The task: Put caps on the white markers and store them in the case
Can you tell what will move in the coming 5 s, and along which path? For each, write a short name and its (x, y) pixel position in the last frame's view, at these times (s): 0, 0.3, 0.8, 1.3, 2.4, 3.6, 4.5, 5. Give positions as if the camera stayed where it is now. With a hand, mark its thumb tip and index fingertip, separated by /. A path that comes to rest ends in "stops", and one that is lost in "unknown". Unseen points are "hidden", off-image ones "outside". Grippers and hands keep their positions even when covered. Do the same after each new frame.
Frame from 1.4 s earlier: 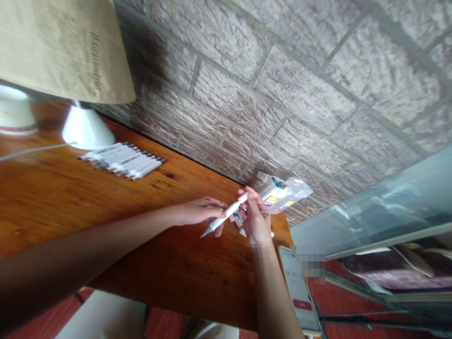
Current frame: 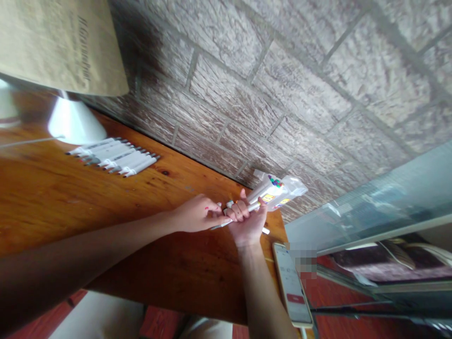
white dual-tip marker: (235, 217) (237, 218) (231, 216) (230, 214) (222, 225) (218, 213) (224, 205) (223, 204)
white cap with yellow end: (254, 206) (256, 206) (248, 202) (248, 201) (234, 203) (235, 201) (242, 195) (238, 195)
left hand: (230, 220)/(216, 224) (230, 216)/(214, 223) (230, 222)/(216, 228) (229, 223)/(220, 225) (235, 219)/(235, 221) (231, 218)/(227, 213) (228, 212)/(229, 208) (228, 211)/(228, 207)
right hand: (259, 196)/(245, 192) (260, 199)/(250, 198) (255, 193)/(243, 197) (254, 191)/(243, 196) (240, 194)/(236, 191) (239, 196)/(240, 191) (232, 199)/(232, 193) (230, 201)/(229, 195)

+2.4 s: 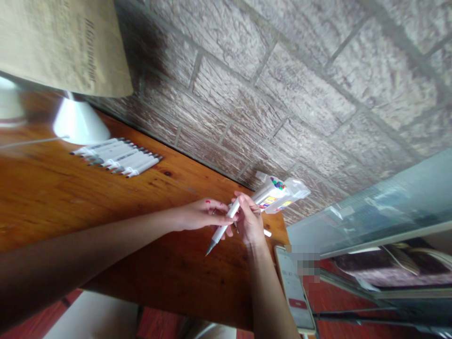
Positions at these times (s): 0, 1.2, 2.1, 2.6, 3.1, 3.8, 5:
white dual-tip marker: (223, 227) (219, 215) (225, 207) (224, 206) (228, 207) (234, 215) (232, 213)
white cap with yellow end: (235, 205) (237, 203) (243, 197) (239, 197) (247, 196) (250, 203) (249, 204)
left hand: (236, 222)/(236, 224) (232, 221)/(228, 215) (229, 214)/(230, 210) (229, 213)/(229, 210) (230, 213)/(227, 218) (232, 215)/(219, 221) (229, 211)/(220, 218)
right hand: (242, 196)/(237, 193) (240, 198)/(242, 193) (234, 201)/(233, 195) (231, 203)/(230, 197) (236, 198)/(238, 190) (264, 195)/(238, 192) (258, 195)/(245, 200)

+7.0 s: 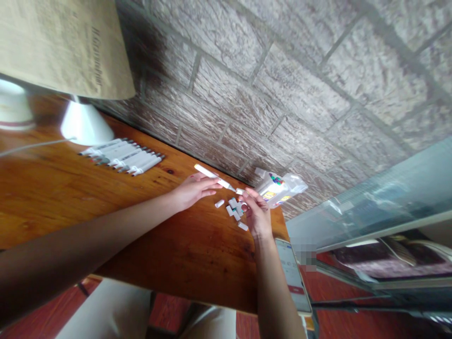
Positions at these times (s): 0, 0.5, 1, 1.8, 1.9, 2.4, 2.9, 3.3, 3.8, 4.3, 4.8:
white dual-tip marker: (215, 178) (221, 190) (242, 195) (243, 200) (242, 204) (247, 210) (242, 196) (238, 191) (242, 191) (236, 193) (236, 194)
white cap with yellow end: (199, 169) (201, 181) hidden hidden hidden hidden (224, 192) (221, 185) (223, 189) (219, 177) (219, 178)
white cap with yellow end: (240, 192) (241, 199) (262, 194) (259, 189) (260, 194) (265, 203) (261, 200) (255, 197) (262, 192) (253, 208) (253, 209)
left hand: (221, 179)/(219, 180) (225, 193)/(223, 186) (227, 199)/(225, 196) (231, 216)/(217, 224) (230, 219)/(217, 224) (227, 223)/(213, 226) (224, 198)/(221, 194) (224, 191)/(221, 183) (225, 194)/(221, 188) (223, 182)/(221, 175) (225, 183)/(221, 175)
right hand: (244, 194)/(246, 189) (239, 193)/(234, 193) (252, 192)/(248, 194) (269, 193)/(248, 192) (272, 196)/(249, 197) (275, 199)/(256, 211) (256, 188)/(241, 193) (251, 190)/(245, 197) (244, 194)/(243, 186) (234, 197)/(234, 189) (233, 197)/(233, 189)

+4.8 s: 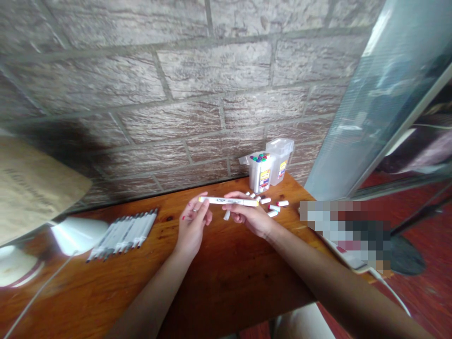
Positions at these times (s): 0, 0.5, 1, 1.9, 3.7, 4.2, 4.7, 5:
white dual-tip marker: (229, 202) (228, 202) (227, 197) (282, 140) hidden hidden hidden hidden
white cap with yellow end: (253, 203) (251, 204) (250, 194) (293, 125) hidden hidden hidden hidden
white dual-tip marker: hidden hidden (146, 228) (146, 228) (159, 226) (209, 213) (210, 218) (213, 223)
left hand: (210, 202)/(207, 194) (208, 201)/(206, 195) (210, 202)/(206, 202) (216, 207)/(219, 211) (168, 222)/(162, 224) (206, 211)/(210, 206) (210, 213)/(215, 210) (216, 218)/(218, 215)
right hand: (225, 208)/(224, 199) (225, 207)/(224, 199) (231, 202)/(227, 193) (279, 142)/(284, 139) (225, 198)/(224, 203) (246, 187)/(241, 188) (230, 219)/(222, 215) (229, 216)/(227, 217)

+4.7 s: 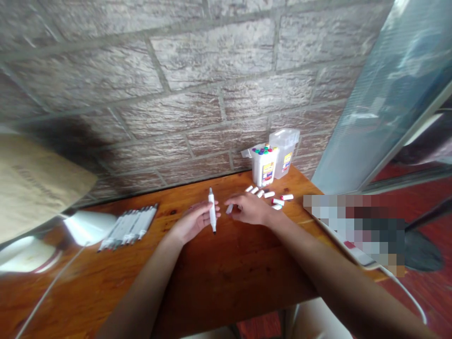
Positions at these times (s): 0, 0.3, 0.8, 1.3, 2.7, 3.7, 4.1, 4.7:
white cap with pink end: (230, 209) (230, 207) (227, 199) (227, 205) (237, 203) stops
white cap with orange end: hidden hidden hidden hidden hidden hidden (258, 183) (230, 189)
left hand: (212, 206)/(217, 203) (218, 211)/(220, 209) (218, 217)/(223, 212) (218, 219)/(220, 211) (214, 204)/(220, 204) (214, 202)/(219, 203) (214, 202)/(218, 202) (216, 214)/(218, 209)
right hand: (233, 212)/(224, 208) (231, 209)/(230, 210) (226, 200)/(225, 199) (227, 206)/(225, 206) (250, 190)/(250, 192) (254, 191)/(247, 191) (248, 185)/(246, 182) (229, 193)/(230, 187)

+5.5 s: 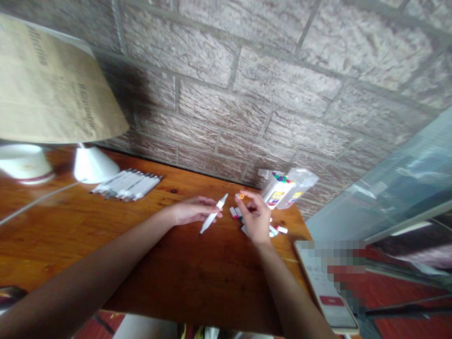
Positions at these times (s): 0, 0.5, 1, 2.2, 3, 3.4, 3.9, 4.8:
white dual-tip marker: (214, 214) (213, 211) (213, 210) (213, 196) (246, 195) (236, 212) (225, 220) (225, 221)
white cap with orange end: (242, 196) (243, 195) (243, 196) (222, 218) hidden hidden hidden hidden
left hand: (219, 211)/(221, 210) (219, 202)/(223, 207) (219, 200)/(223, 206) (213, 190)/(213, 188) (222, 207)/(224, 220) (224, 201)/(226, 205) (228, 215)/(233, 212) (226, 218)/(230, 215)
right hand: (239, 199)/(240, 192) (241, 198)/(242, 194) (240, 199)/(243, 194) (221, 220)/(221, 211) (243, 198)/(240, 195) (228, 210)/(228, 215) (211, 227)/(209, 225) (209, 226)/(206, 218)

